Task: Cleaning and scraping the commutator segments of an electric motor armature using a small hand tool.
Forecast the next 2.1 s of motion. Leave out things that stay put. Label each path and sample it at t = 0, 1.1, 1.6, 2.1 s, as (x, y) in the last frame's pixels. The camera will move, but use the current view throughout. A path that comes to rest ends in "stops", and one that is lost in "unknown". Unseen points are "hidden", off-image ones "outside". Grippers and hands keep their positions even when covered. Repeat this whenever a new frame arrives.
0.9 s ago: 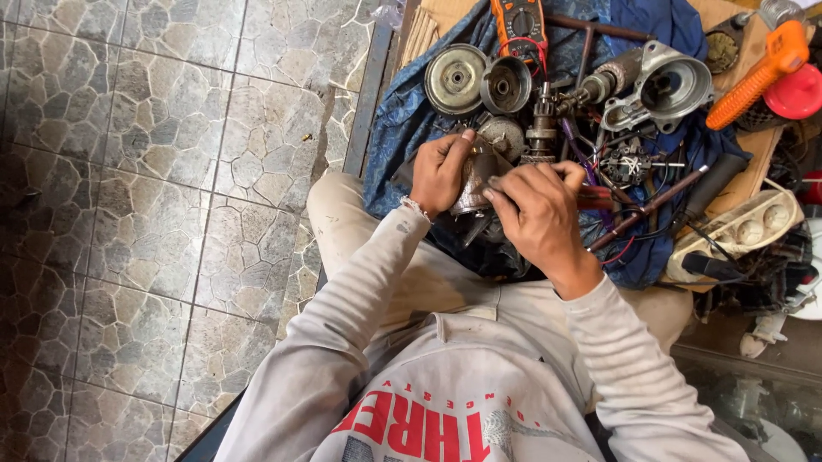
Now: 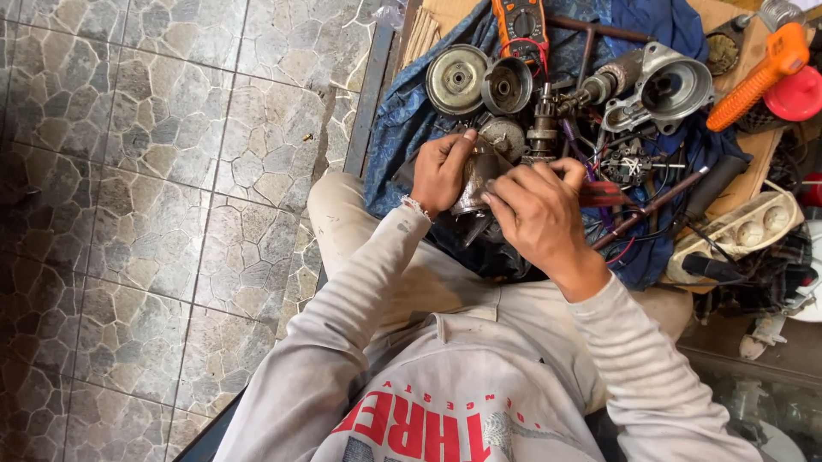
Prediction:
red-handled scraping tool: (591, 193) (586, 193) (591, 174) (584, 167)

